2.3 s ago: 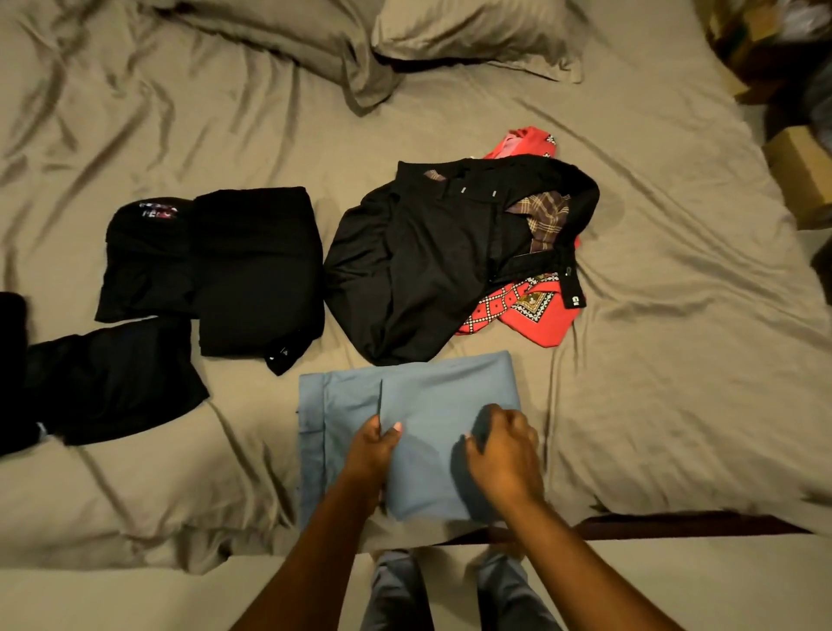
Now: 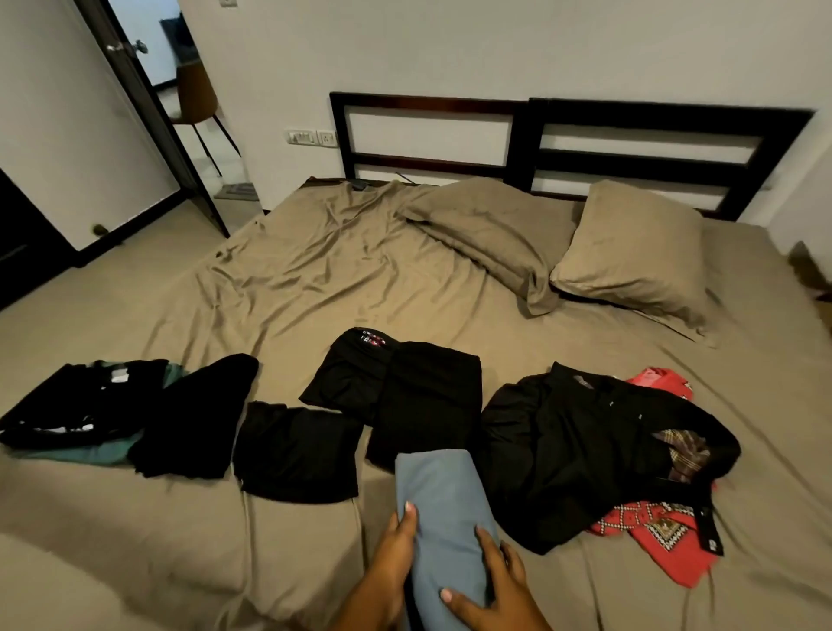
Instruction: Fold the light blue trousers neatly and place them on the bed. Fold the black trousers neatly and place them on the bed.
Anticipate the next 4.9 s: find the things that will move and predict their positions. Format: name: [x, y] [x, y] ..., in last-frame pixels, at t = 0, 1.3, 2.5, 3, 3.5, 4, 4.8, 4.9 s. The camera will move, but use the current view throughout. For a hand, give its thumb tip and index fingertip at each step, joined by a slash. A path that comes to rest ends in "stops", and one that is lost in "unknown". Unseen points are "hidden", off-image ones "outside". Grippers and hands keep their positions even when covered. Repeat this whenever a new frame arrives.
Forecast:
light blue trousers: [446, 531] [439, 396] [439, 396] [439, 396] [439, 396] [439, 396] hidden hidden
black trousers: [591, 449] [591, 449] outside outside outside outside outside outside
left hand: [404, 502]/[414, 516] [518, 489]/[519, 460] outside outside outside outside outside outside
right hand: [433, 579]/[478, 517] [538, 492]/[560, 486] outside outside outside outside unknown

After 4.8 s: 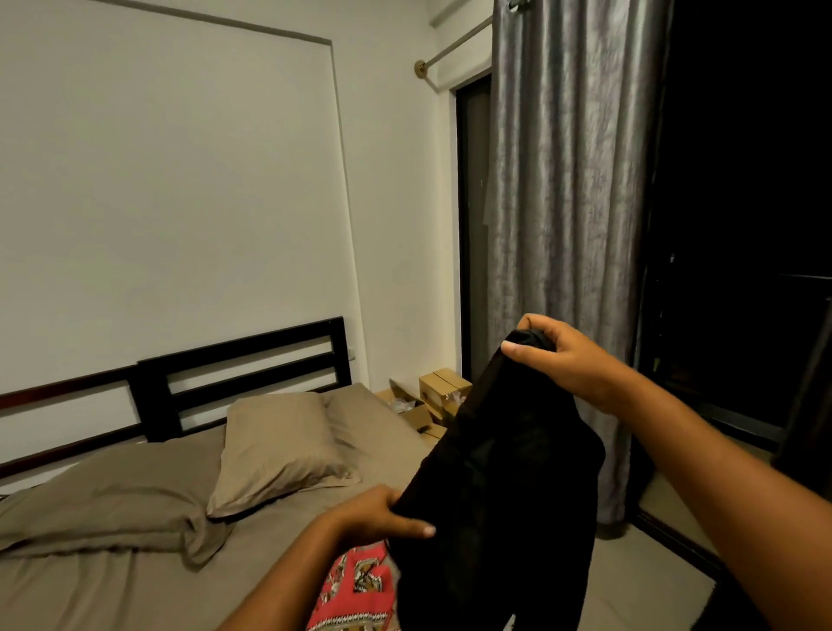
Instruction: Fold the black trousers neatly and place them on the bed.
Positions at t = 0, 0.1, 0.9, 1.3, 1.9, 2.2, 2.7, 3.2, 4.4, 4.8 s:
black trousers: [507, 501] [492, 490] [451, 347] [456, 345] [466, 361] [456, 364] [464, 364] [491, 359] [493, 384] [497, 422]
left hand: [425, 532]/[418, 527] [393, 510]/[377, 506] [315, 210]/[296, 198] [312, 199]/[323, 205] [314, 210]/[321, 195] [323, 207]/[318, 201] [466, 105]/[475, 140] [497, 144]/[493, 152] [478, 185]/[452, 214] [322, 361]/[320, 394]
right hand: [502, 350]/[522, 359] [516, 348]/[550, 349] [585, 169]/[606, 167] [606, 151]/[605, 144] [636, 165]/[620, 142] [612, 181]/[601, 181] [480, 134]/[478, 137] [521, 159]/[499, 131] [577, 372]/[575, 387] [510, 347]/[525, 357]

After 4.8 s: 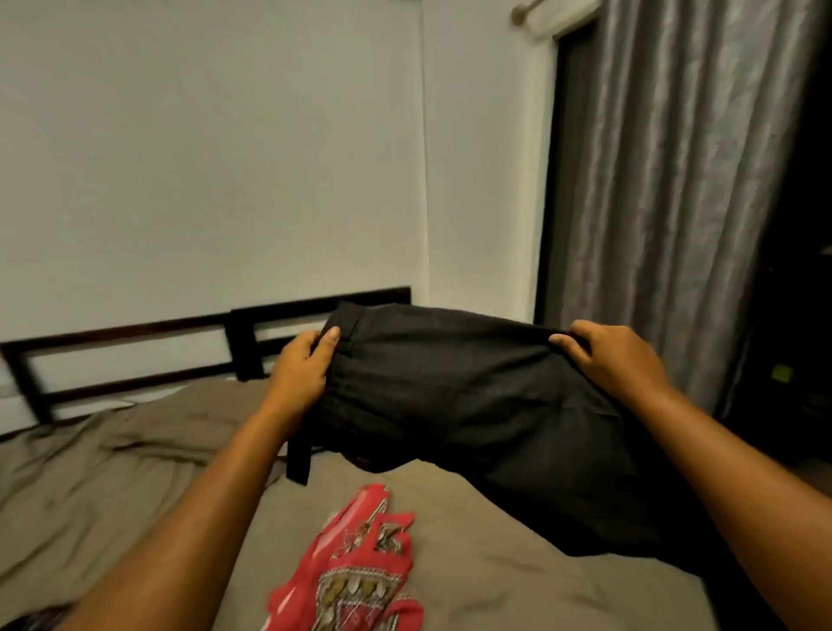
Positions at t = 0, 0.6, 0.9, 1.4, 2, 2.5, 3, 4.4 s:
black trousers: [520, 429] outside outside outside outside outside outside outside
left hand: [329, 345]/[326, 376] outside outside outside outside outside outside [510, 574]/[527, 582]
right hand: [541, 352]/[561, 364] outside outside outside outside outside outside outside

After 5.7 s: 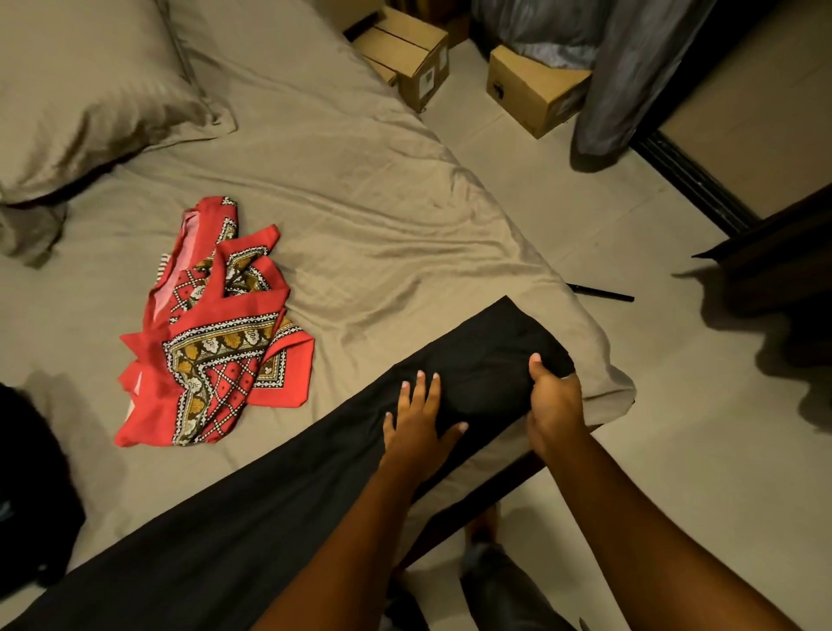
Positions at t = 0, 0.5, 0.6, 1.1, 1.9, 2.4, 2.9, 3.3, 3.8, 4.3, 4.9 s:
black trousers: [293, 507] [263, 510] [255, 496] [436, 450] [341, 469] [230, 541] [215, 566] [149, 607] [161, 600] [174, 596] [168, 600]
left hand: [465, 422]/[436, 373] [491, 334]/[473, 327] [508, 332]/[503, 351] [521, 323]/[506, 324] [487, 422]/[471, 370] [361, 430]/[365, 435] [346, 437]/[336, 435] [281, 454]/[320, 434] [224, 546]/[232, 549] [299, 526]/[258, 480] [292, 564]/[246, 524]
right hand: [531, 352]/[545, 348] [531, 374]/[538, 342] [536, 375]/[544, 351] [565, 376]/[575, 368] [534, 368]/[543, 357] [402, 498]/[400, 431] [417, 430]/[444, 404] [312, 504]/[304, 445] [313, 513]/[336, 466] [285, 484]/[279, 443] [295, 515]/[306, 491]

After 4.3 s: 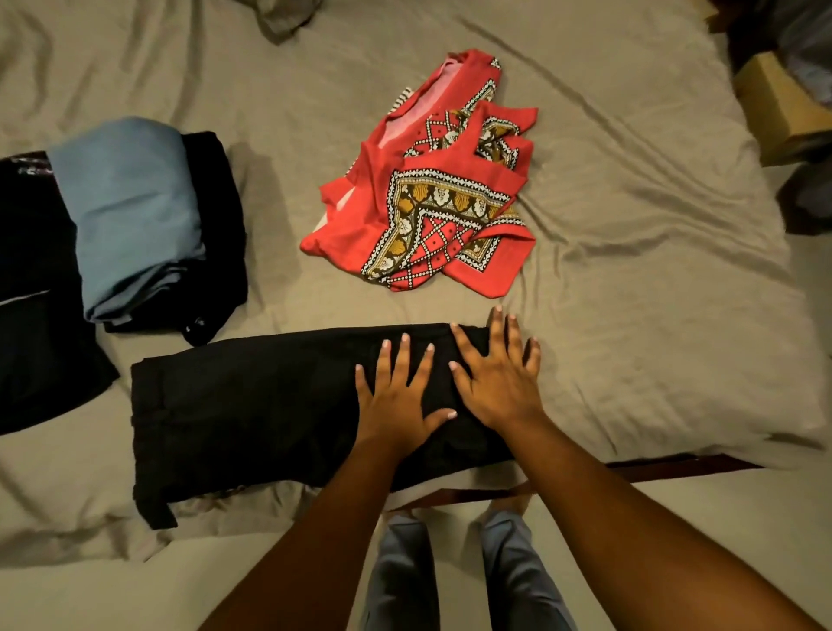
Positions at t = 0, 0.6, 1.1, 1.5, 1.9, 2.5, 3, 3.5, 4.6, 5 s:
black trousers: [318, 410] [330, 410] [438, 392] [389, 398] [383, 394] [345, 398] [343, 411] [345, 433] [9, 413] outside
left hand: [453, 409]/[427, 347] [453, 438]/[413, 380] [495, 383]/[494, 351] [392, 414]/[376, 401] [441, 430]/[416, 388] [299, 384]/[342, 383] [349, 381]/[334, 348] [355, 383]/[322, 347] [21, 381]/[119, 369] outside
right hand: [455, 363]/[462, 322] [469, 395]/[479, 379] [534, 368]/[525, 346] [443, 403]/[461, 366] [461, 402]/[478, 390] [326, 451]/[325, 387] [349, 456]/[359, 375] [349, 489]/[388, 395] [89, 326]/[111, 332] outside/[48, 134]

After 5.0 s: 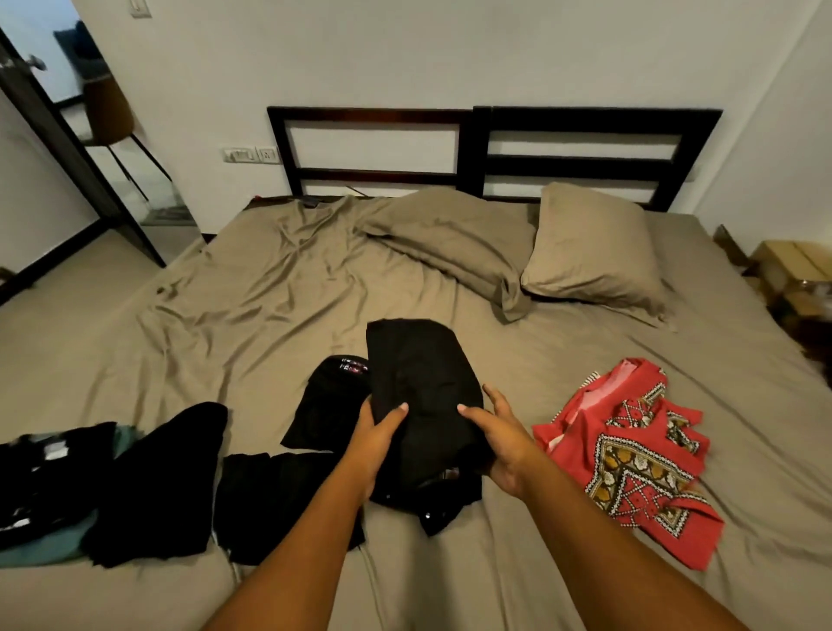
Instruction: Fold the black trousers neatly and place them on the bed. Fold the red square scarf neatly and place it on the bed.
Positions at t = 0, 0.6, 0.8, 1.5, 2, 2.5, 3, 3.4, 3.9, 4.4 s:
black trousers: [424, 401] [426, 419] [433, 421] [448, 422] stops
red patterned scarf: [630, 455] [630, 455] [630, 455] [630, 455] [632, 457] [668, 484] [702, 528] [745, 487] outside outside
left hand: [412, 411]/[395, 397] [405, 443]/[390, 415] [409, 452]/[393, 421] [599, 543]/[579, 500] [654, 552]/[605, 536] [615, 506]/[642, 530] [688, 499]/[679, 498] [707, 377]/[707, 385] outside outside
right hand: [456, 418]/[472, 394] [454, 490]/[459, 453] [449, 495]/[456, 457] [608, 524]/[602, 509] [636, 534]/[625, 506] [659, 570]/[692, 603] [781, 571]/[759, 559] outside outside outside

